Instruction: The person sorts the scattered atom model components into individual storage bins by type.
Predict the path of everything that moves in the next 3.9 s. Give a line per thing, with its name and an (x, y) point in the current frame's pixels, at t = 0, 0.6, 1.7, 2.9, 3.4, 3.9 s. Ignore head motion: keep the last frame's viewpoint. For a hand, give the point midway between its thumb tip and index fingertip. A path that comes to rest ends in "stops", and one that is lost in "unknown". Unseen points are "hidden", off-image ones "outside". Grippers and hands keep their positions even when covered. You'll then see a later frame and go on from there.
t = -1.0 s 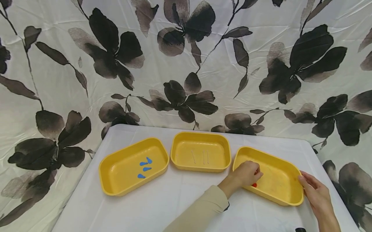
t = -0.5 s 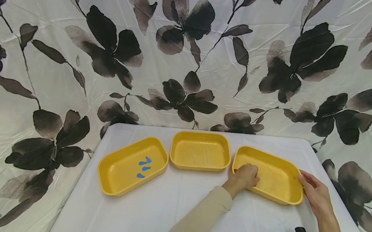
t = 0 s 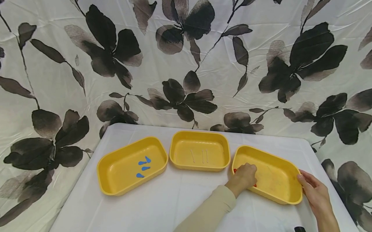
small clear connector rod: hidden hidden (253, 171) (227, 166) (209, 163) hidden
left hand: (248, 177) (248, 176) (248, 173) (223, 167) (205, 165) unknown

